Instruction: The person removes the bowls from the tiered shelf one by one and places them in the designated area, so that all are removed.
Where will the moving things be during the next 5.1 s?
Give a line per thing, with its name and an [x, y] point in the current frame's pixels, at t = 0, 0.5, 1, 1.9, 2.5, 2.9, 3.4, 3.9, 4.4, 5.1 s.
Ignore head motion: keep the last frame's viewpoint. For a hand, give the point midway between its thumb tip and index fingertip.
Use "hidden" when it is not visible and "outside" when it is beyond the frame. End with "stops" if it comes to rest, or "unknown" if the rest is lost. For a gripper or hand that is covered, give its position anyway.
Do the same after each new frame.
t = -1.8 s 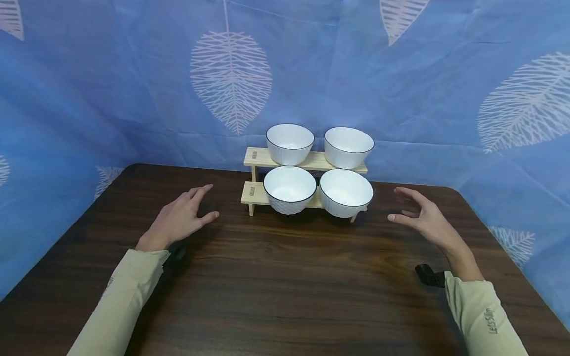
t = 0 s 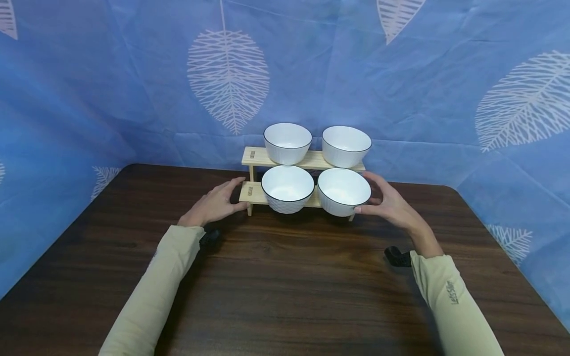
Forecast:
white bowl with dark rim: [343, 192] [344, 192] [344, 192] [346, 204] [335, 218] [318, 235] [298, 247] [280, 251] [266, 251] [255, 247]
right hand: [365, 189] [351, 189] [353, 188] [361, 201] [351, 215] [333, 230] [313, 239] [296, 243] [283, 245] [272, 241]

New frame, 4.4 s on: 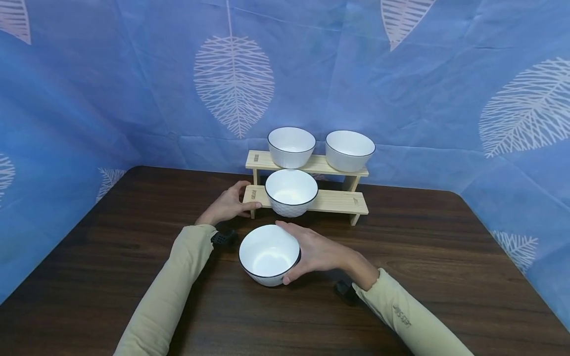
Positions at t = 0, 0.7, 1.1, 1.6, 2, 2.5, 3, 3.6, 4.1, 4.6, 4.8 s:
white bowl with dark rim: [269, 254] [258, 249] stops
white bowl with dark rim: [291, 193] [291, 193] [291, 193] [291, 193] [291, 193] [291, 193] [291, 193] [291, 192] [295, 195] [307, 201] [312, 204]
right hand: [286, 248] [276, 245] [293, 240] [313, 232] [323, 216] [321, 199] [313, 190] [302, 187] [304, 190] [322, 195] [328, 199]

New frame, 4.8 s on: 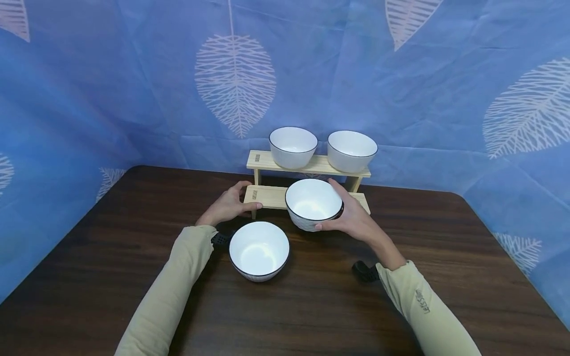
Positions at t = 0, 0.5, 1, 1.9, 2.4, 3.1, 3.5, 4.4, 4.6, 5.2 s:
white bowl with dark rim: [313, 205] [323, 217] [326, 232] [322, 252] [321, 254] stops
right hand: [330, 200] [338, 212] [342, 227] [338, 245] [338, 248] [340, 226] [352, 199] [380, 166] [377, 161] [369, 147]

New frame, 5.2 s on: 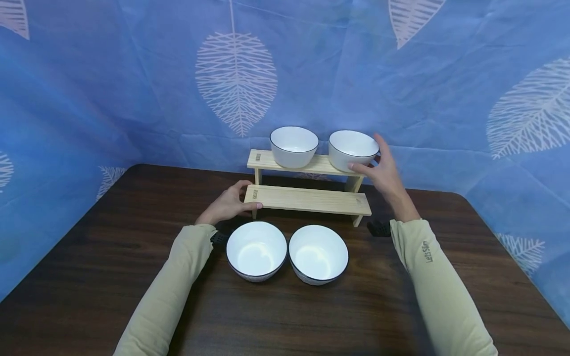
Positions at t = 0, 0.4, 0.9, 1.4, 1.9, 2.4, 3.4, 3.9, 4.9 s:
white bowl with dark rim: [354, 150] [352, 150] [351, 152] [365, 157] [375, 164] [378, 168] [390, 179] [394, 190] [395, 208]
right hand: [371, 147] [364, 146] [367, 148] [382, 153] [392, 161] [395, 166] [408, 177] [411, 187] [411, 205]

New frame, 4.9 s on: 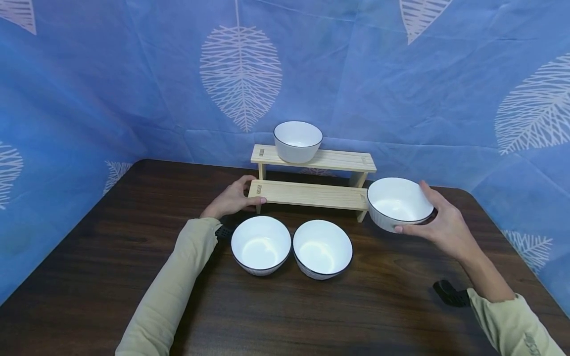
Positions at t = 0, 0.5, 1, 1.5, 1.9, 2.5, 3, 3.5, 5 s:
white bowl with dark rim: [400, 205] [397, 217] [393, 226] [391, 238] [392, 247] [383, 252] [379, 258] stops
right hand: [416, 202] [412, 215] [408, 224] [405, 234] [407, 242] [400, 250] [399, 215] [387, 176] [330, 141]

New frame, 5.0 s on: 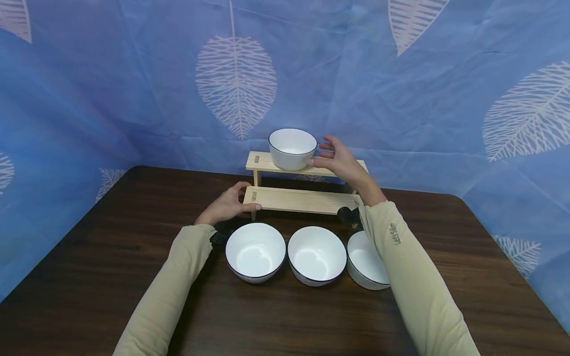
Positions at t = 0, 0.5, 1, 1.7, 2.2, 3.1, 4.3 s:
white bowl with dark rim: [292, 148] [293, 148] [292, 149] [291, 148] [299, 148] [329, 149] [362, 161]
right hand: [324, 147] [315, 142] [310, 142] [307, 144] [315, 144] [346, 145] [378, 158]

